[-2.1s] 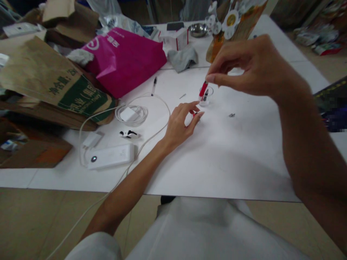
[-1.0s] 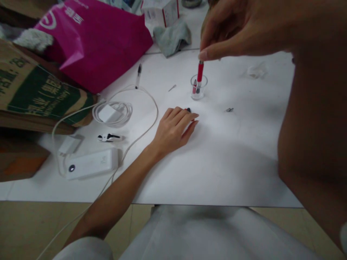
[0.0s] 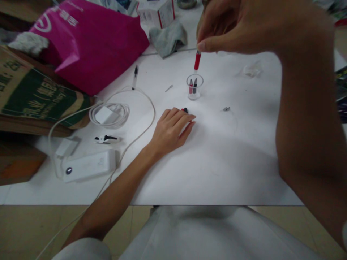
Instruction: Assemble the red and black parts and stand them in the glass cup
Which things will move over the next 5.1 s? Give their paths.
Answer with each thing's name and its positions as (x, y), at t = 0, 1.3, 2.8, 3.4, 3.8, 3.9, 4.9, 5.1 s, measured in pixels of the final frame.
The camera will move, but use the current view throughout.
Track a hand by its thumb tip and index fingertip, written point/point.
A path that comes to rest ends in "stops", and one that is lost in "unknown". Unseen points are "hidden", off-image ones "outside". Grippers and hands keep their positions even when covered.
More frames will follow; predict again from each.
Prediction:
red pen barrel with metal tip: (197, 61) (200, 76) (198, 86) stops
right hand: (205, 52)/(200, 45) (209, 68)/(204, 67) (200, 76)/(200, 74) (202, 78)/(200, 76) stops

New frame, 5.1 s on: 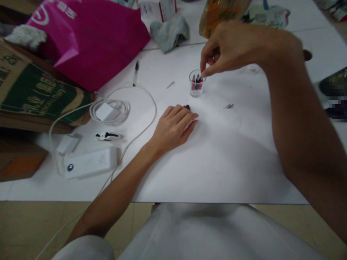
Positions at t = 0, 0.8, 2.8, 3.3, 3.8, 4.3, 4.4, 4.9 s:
red pen barrel: hidden hidden (183, 112) (183, 112) (185, 110) (174, 93) (170, 90) (178, 93)
small metal pen tip: hidden hidden (232, 106) (232, 106) (232, 104) (244, 92) (248, 88) (241, 92)
left hand: (195, 122)/(198, 119) (196, 123)/(198, 119) (189, 124)/(184, 109) (189, 123)/(185, 107) (190, 121)/(186, 104) (184, 104)/(173, 84) (179, 99)/(168, 81) (182, 102)/(179, 94)
right hand: (205, 75)/(204, 72) (207, 76)/(206, 69) (185, 207)/(202, 223) (228, 108)/(231, 97) (227, 108)/(227, 108) (242, 95)/(241, 94) (247, 92)/(246, 89) (240, 97)/(240, 90)

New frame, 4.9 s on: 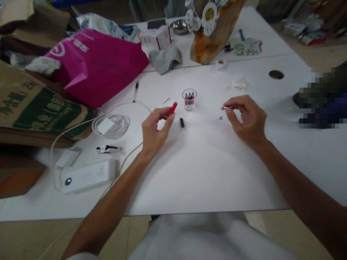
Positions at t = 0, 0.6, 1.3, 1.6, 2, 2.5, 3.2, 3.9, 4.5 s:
red pen barrel: (173, 109) (196, 128) (197, 128) (198, 128) (197, 127) (197, 128) (197, 128) (179, 115) (175, 66)
small metal pen tip: (223, 108) (203, 126) (201, 126) (202, 125) (203, 123) (202, 123) (203, 123) (180, 109) (174, 57)
left hand: (176, 116)/(174, 110) (189, 133)/(197, 126) (187, 134)/(199, 124) (186, 133)/(198, 125) (186, 132)/(197, 123) (186, 134)/(196, 124) (188, 133)/(195, 125) (177, 121)/(180, 116) (178, 120)/(177, 115)
right hand: (225, 111)/(225, 106) (205, 131)/(203, 128) (204, 131)/(201, 130) (204, 131)/(201, 129) (206, 130)/(204, 128) (206, 128)/(205, 128) (206, 131)/(203, 127) (188, 112)/(189, 114) (186, 58)/(183, 55)

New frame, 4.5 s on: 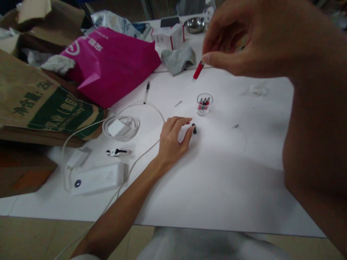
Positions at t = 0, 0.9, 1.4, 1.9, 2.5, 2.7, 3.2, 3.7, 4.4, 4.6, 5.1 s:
red pen barrel: (198, 71) hidden hidden (210, 87) (211, 86) (212, 87) (210, 90) (209, 94) (208, 98) stops
small metal pen tip: (203, 63) hidden hidden (213, 80) (214, 78) (214, 79) (212, 83) (211, 87) (209, 92) (208, 94) (208, 95)
left hand: (193, 127)/(193, 122) (196, 130)/(197, 125) (196, 131)/(197, 126) (196, 132)/(198, 127) stops

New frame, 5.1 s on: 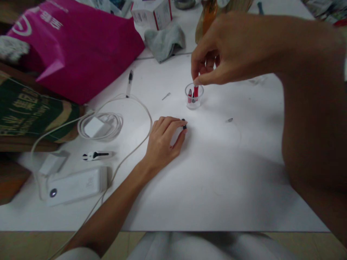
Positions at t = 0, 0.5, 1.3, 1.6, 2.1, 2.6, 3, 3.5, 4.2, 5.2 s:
red pen barrel: (196, 92) (196, 92) (194, 97) (194, 98) stops
small metal pen tip: (196, 85) (196, 85) (194, 90) (194, 92) stops
right hand: (198, 79)/(197, 82) (199, 79)/(197, 82) (202, 84)/(196, 89) (200, 87)/(195, 91) (201, 87)/(194, 92) (202, 87)/(193, 93) (203, 86)/(193, 93) (199, 89)/(193, 94) stops

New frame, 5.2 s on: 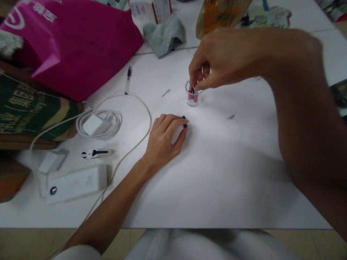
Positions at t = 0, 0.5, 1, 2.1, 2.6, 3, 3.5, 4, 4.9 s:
right hand: (202, 85)/(194, 90) (202, 84)/(195, 88) (202, 82)/(196, 88) (200, 85)/(195, 88) (199, 79)/(198, 83) (196, 74)/(188, 77) (203, 74)/(189, 80) stops

